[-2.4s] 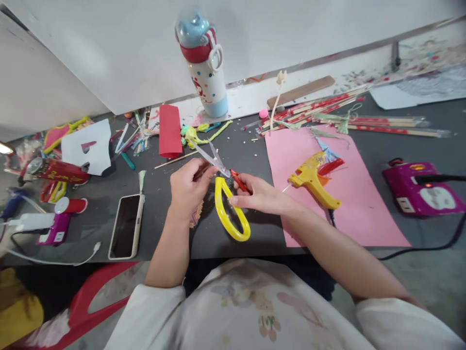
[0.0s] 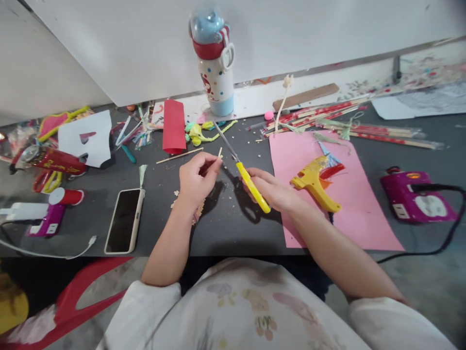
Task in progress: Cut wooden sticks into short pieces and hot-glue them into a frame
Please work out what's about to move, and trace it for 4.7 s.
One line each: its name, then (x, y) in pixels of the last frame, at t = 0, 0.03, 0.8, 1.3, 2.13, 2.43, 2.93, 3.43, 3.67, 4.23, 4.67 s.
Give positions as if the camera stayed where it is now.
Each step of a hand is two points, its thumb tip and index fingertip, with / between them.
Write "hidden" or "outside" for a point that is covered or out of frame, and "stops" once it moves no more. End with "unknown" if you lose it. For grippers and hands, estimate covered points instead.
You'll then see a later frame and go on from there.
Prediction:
scissors with yellow and red handles: (240, 167) (241, 167) (247, 156) (244, 161) (253, 149) (253, 149) (251, 149) (253, 148) (249, 151) (243, 158) (243, 157)
thin wooden stick: hidden hidden (230, 198) (236, 209) (218, 176) (221, 184) (220, 176) (211, 174) (237, 206) (246, 218) (239, 211)
left hand: (223, 161)/(219, 166) (224, 162)/(220, 166) (251, 196)/(250, 179) (258, 199)/(258, 184) (243, 181)/(234, 170) (243, 183)/(240, 179) (242, 175)/(240, 177) (232, 172)/(233, 162) (247, 192)/(254, 182) (250, 196)/(258, 198) (245, 191)/(251, 190)
right hand: (244, 179)/(241, 182) (244, 178)/(241, 181) (246, 174)/(245, 170) (246, 181)/(243, 176) unknown

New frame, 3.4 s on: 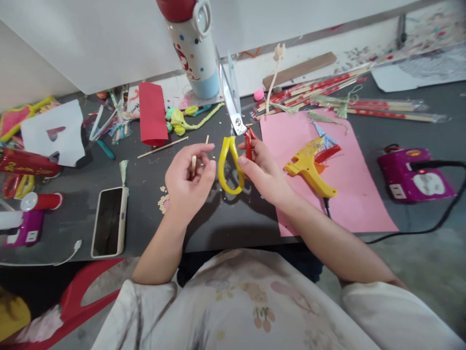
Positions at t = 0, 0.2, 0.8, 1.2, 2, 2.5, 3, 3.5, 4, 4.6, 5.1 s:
scissors with yellow and red handles: (239, 133) (234, 138) (228, 146) (229, 145) (233, 144) (233, 146) (364, 164) (358, 169) stops
thin wooden stick: (194, 167) (223, 201) (236, 213) (227, 207) hidden hidden hidden (217, 157) (238, 169) (223, 159) (223, 159)
left hand: (216, 164)/(216, 152) (234, 185)/(240, 173) (237, 190)/(246, 190) (230, 185)/(237, 183) (203, 153)/(201, 168) (214, 160)/(207, 171) (217, 161)/(210, 172) (215, 164)/(216, 167) (226, 176)/(241, 167) (193, 163)/(203, 151) (181, 159)/(185, 154)
right hand: (237, 157)/(239, 150) (235, 162)/(235, 153) (233, 168)/(230, 160) (233, 161)/(231, 160) (228, 172)/(232, 159) (241, 171)/(243, 158) (352, 173)/(374, 173) (351, 185)/(369, 181) (319, 172)/(324, 166) (254, 150)/(245, 155) (259, 144)/(252, 149)

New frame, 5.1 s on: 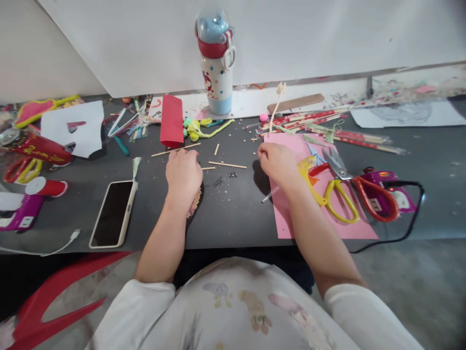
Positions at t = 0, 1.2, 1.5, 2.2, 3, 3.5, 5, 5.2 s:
left hand: (195, 159)/(198, 157) (221, 163)/(222, 164) (220, 163)/(222, 164) (233, 160)/(229, 163) (237, 161)/(234, 165) (236, 162)/(233, 162) stops
right hand: (264, 154)/(257, 158) (259, 154)/(255, 157) (259, 155)/(255, 157) (235, 167)/(234, 161) (240, 166)/(235, 164) (241, 165)/(238, 164) (244, 167)/(244, 163) (243, 168)/(245, 165)

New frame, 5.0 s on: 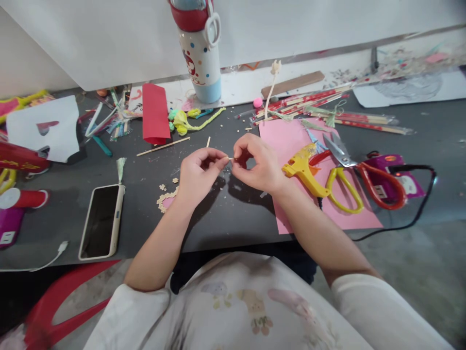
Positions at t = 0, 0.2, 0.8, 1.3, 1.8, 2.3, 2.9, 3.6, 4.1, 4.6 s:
left hand: (229, 160)/(225, 158) (230, 161)/(227, 160) (230, 163)/(227, 161) (226, 157)/(225, 159) (215, 148)/(212, 150) (218, 152)/(217, 153) (220, 155)/(218, 155) (222, 157)/(220, 156) stops
right hand: (238, 162)/(237, 159) (237, 164)/(239, 160) (235, 166)/(238, 161) (234, 164)/(241, 157) (275, 115)/(230, 120) (271, 115)/(224, 122) (249, 132)/(228, 132) (259, 126)/(232, 128) (273, 116)/(230, 121) (262, 122)/(234, 125)

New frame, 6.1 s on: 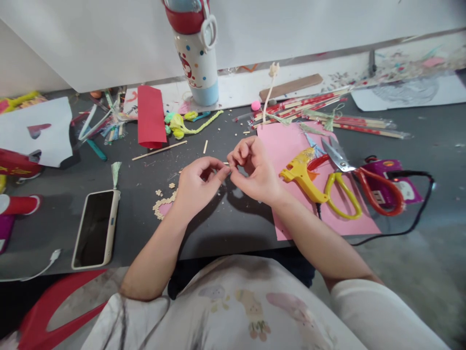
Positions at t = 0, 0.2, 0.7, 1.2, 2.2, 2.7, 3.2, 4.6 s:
left hand: (230, 172)/(224, 170) (231, 172)/(225, 170) (221, 175)/(220, 174) (224, 178)/(224, 181) (219, 175)/(219, 177) (215, 172)/(215, 175) (218, 172)/(217, 174) (208, 174)/(214, 173)
right hand: (229, 171)/(244, 159) (230, 172)/(241, 162) (224, 176)/(218, 170) (217, 180)/(214, 182) (255, 129)/(256, 136) (305, 103)/(293, 123) (226, 169)/(226, 166) (251, 136)/(252, 145)

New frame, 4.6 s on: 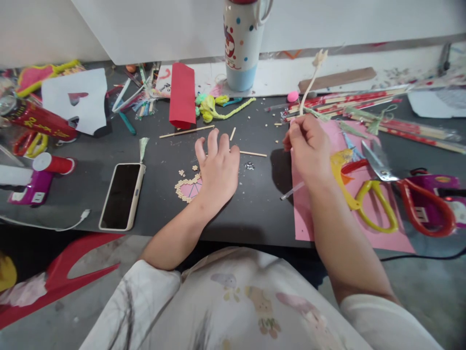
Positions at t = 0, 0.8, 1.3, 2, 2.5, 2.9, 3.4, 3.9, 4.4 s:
left hand: (235, 159)/(240, 160) (263, 168)/(266, 167) (267, 179)/(274, 175) (268, 182)/(274, 180) (267, 182)/(274, 179) (267, 182)/(275, 179) (266, 181)/(279, 176) (267, 182)/(280, 178) (264, 174)/(266, 175)
right hand: (291, 124)/(287, 135) (300, 112)/(300, 137) (317, 105)/(307, 137) (317, 104)/(304, 137) (319, 104)/(306, 137) (318, 107)/(309, 141) (312, 116)/(307, 143) (312, 111)/(304, 141) (316, 109)/(307, 141)

